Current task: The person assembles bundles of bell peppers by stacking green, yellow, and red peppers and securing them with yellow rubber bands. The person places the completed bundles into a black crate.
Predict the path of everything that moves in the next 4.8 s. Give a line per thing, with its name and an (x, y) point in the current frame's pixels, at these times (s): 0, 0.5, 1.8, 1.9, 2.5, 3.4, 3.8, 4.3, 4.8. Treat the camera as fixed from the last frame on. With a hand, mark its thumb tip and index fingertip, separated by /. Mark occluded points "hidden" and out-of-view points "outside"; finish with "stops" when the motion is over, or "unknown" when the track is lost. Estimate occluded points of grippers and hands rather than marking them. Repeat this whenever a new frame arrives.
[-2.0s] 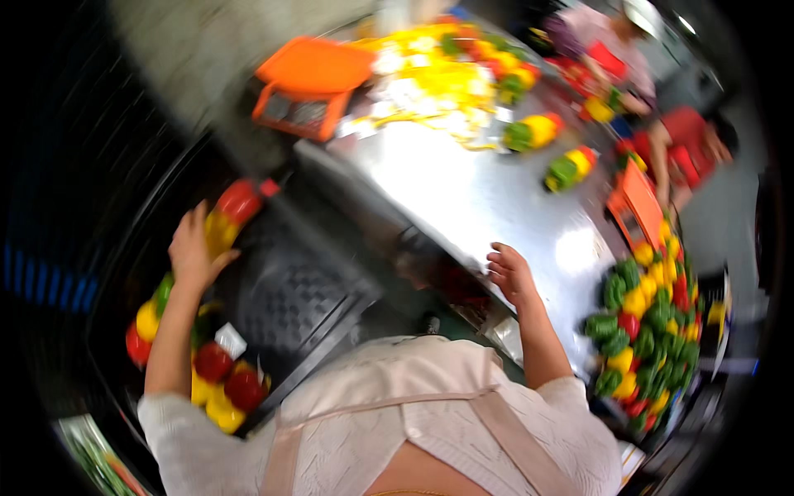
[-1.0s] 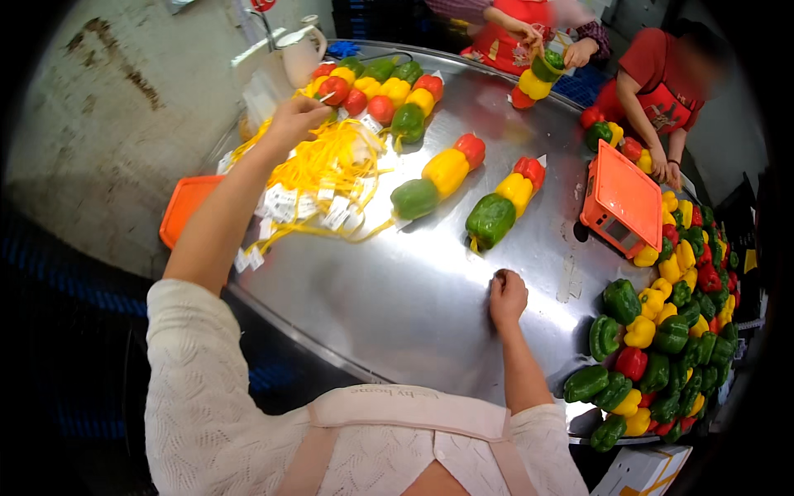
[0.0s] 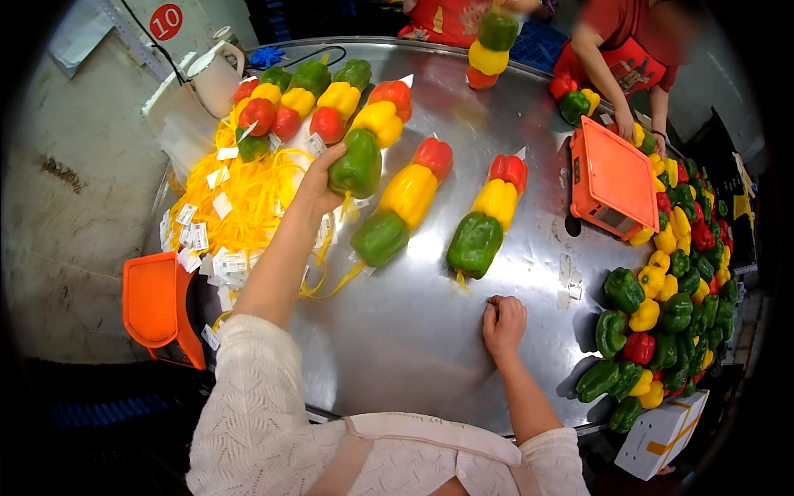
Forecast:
netted three-pepper bundle: (376, 125) (356, 380) (224, 476) stops
netted three-pepper bundle: (408, 195) (408, 195) (408, 195) (408, 195) (408, 195) (416, 204) (396, 156) (363, 110) (362, 114)
netted three-pepper bundle: (494, 205) (494, 205) (494, 205) (494, 205) (494, 205) (494, 205) (494, 205) (494, 205) (516, 227)
left hand: (341, 145)/(359, 141) (342, 407)/(382, 276) (241, 471)/(210, 457) (243, 470)/(211, 457) (193, 470)/(164, 459) (396, 273)/(400, 249) (383, 198)/(407, 169) (379, 147)/(384, 117) (523, 258)/(505, 206)
right hand: (492, 307)/(493, 305) (490, 294)/(490, 289) (497, 321)/(499, 309) (497, 322)/(499, 309) (477, 349)/(478, 341) (513, 332)/(512, 327) (517, 339)/(517, 334) stops

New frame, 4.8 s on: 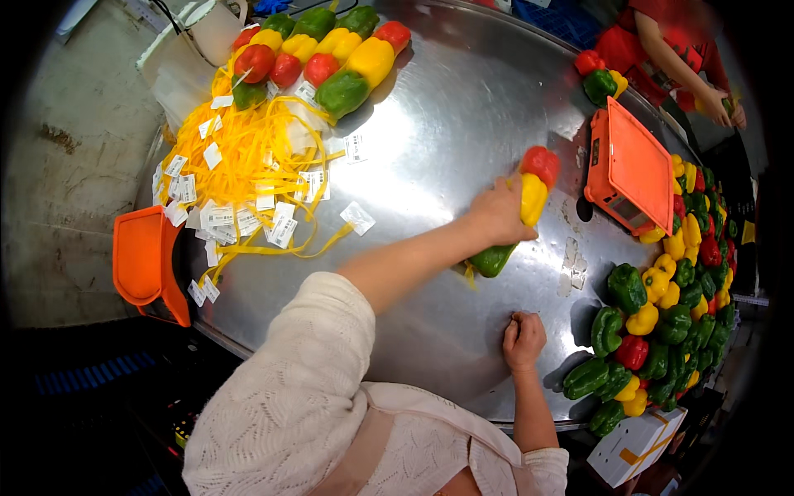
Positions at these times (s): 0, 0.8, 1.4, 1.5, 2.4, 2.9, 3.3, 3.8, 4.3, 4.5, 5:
netted three-pepper bundle: (526, 201) (487, 324) hidden hidden (232, 479) (248, 486) (254, 472) (249, 479) (255, 480) (262, 480) (271, 476)
left hand: (529, 236)/(516, 177) (430, 314)/(491, 295) unknown
right hand: (515, 322)/(516, 318) (513, 308)/(514, 304) (518, 290)/(518, 279) (520, 283)/(520, 270) (465, 331)/(466, 322) (464, 333)/(466, 325) (277, 414)/(273, 399) (252, 480)/(230, 468) (262, 483)/(243, 475) (270, 486)/(255, 479) (276, 484)/(259, 473)

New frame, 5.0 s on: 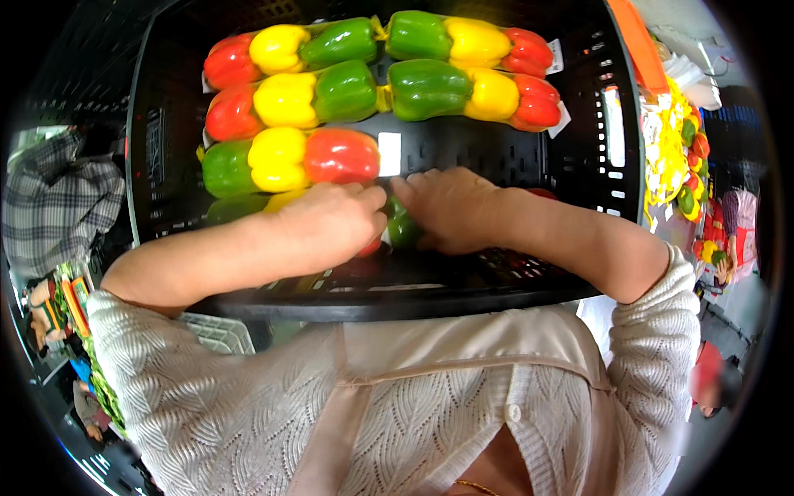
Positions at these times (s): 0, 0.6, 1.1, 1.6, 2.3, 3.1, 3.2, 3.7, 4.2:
netted three-pepper bundle: (471, 226) (511, 223) hidden hidden hidden hidden hidden hidden hidden
left hand: (359, 245)/(366, 226) (413, 194)/(423, 173) (664, 250)/(673, 249) (542, 345)/(547, 336) (574, 371)/(573, 371) (652, 408)/(662, 405) (637, 392)/(646, 386) (605, 334)/(602, 324) (604, 335)/(598, 324)
right hand: (430, 233)/(412, 191) (496, 223)/(497, 170) (603, 330)/(646, 320) (620, 483)/outside (489, 393)/(489, 388) (508, 469)/(511, 472) (510, 471)/(514, 475) (538, 476)/(541, 486) (541, 483)/(541, 490)

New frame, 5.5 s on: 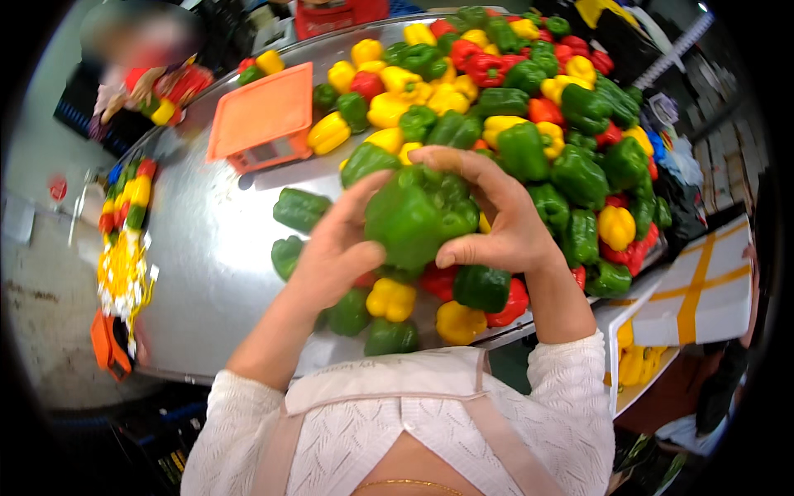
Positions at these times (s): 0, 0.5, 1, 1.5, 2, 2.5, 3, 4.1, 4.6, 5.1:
large green bell pepper: (419, 213) (406, 218) (430, 174) (436, 178) (423, 217) (334, 256) (316, 257) (313, 101) (323, 78) (327, 75)
left hand: (381, 250)/(380, 185) (395, 252)/(385, 186) (429, 262)/(416, 223) (445, 283)/(440, 281) (323, 203)/(317, 197) (395, 239)/(395, 206) (393, 239)/(395, 203) (338, 108)/(310, 96) (346, 83)/(320, 83) (350, 79)/(321, 82)
right hand: (441, 254)/(439, 157) (424, 236)/(414, 173) (469, 154)/(449, 141) (497, 188)/(492, 144) (504, 228)/(500, 168) (454, 249)/(465, 185) (448, 251)/(464, 188) (401, 190)/(414, 161) (405, 192)/(415, 164) (402, 195)/(413, 168)

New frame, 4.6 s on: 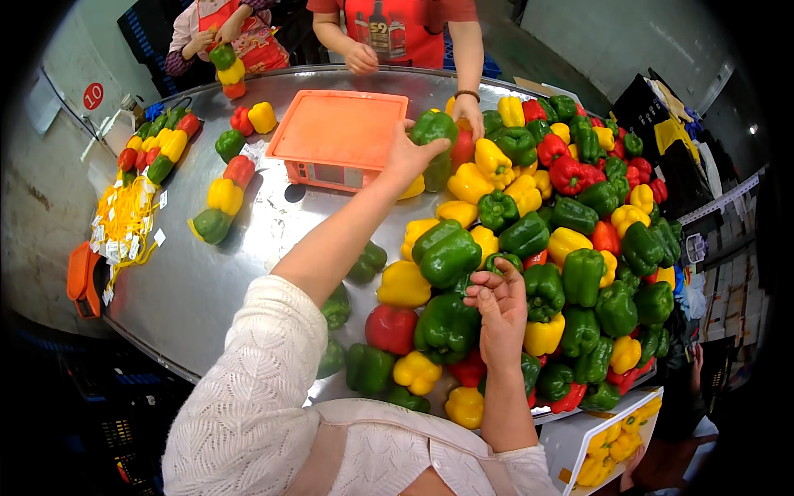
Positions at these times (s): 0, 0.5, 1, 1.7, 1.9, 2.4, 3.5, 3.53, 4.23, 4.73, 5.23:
large green bell pepper: (433, 131) (435, 127) (438, 126) (499, 66) (499, 66) hidden hidden hidden hidden hidden hidden
yellow mesh sleeve with label: hidden hidden hidden (147, 255) (147, 255) (147, 255) (147, 255) (144, 260) (120, 195) (209, 336) (204, 332)
left hand: (446, 142)/(415, 126) (449, 138)/(415, 124) (450, 139)/(418, 122) (415, 313)/(471, 316) (346, 344)/(366, 305) (221, 283)/(208, 266) (186, 255)/(183, 248) (179, 248)/(176, 241) (140, 212)/(140, 210) (211, 345)/(213, 341) (185, 311)/(184, 312)
right hand: (481, 289)/(495, 262) (478, 291)/(492, 264) (479, 289)/(491, 264) (412, 321)/(416, 290) (484, 312)/(497, 285) (320, 385)/(319, 363) (278, 360)/(281, 349) (279, 358)/(283, 349) (251, 340)/(261, 331) (261, 326)/(255, 316) (259, 351)/(270, 352)

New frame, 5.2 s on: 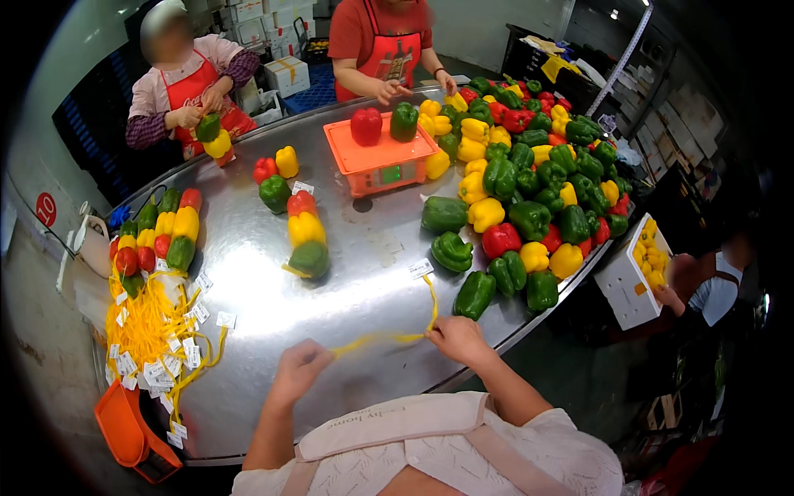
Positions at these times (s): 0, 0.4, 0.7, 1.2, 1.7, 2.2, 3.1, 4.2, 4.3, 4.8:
yellow mesh sleeve with label: (391, 337) (381, 357) (373, 355) (389, 358) (389, 351) (386, 338) (369, 338) (365, 346) (370, 351) (374, 352)
left hand: (332, 356)/(329, 359) (363, 345)/(362, 359) (343, 341)/(346, 354) (359, 353)/(358, 363) (361, 349)/(363, 344) (357, 334)/(359, 329) (364, 339)/(367, 337) (346, 328)/(350, 325) (354, 336)/(358, 334) (353, 333)/(359, 332)
right hand: (427, 332)/(431, 330) (378, 357)/(365, 341) (381, 352)/(371, 343) (384, 324)/(381, 331) (385, 309)/(380, 317) (400, 296)/(390, 299) (395, 316)/(389, 311) (376, 344)/(372, 344) (378, 338)/(374, 340) (380, 346)/(376, 345)

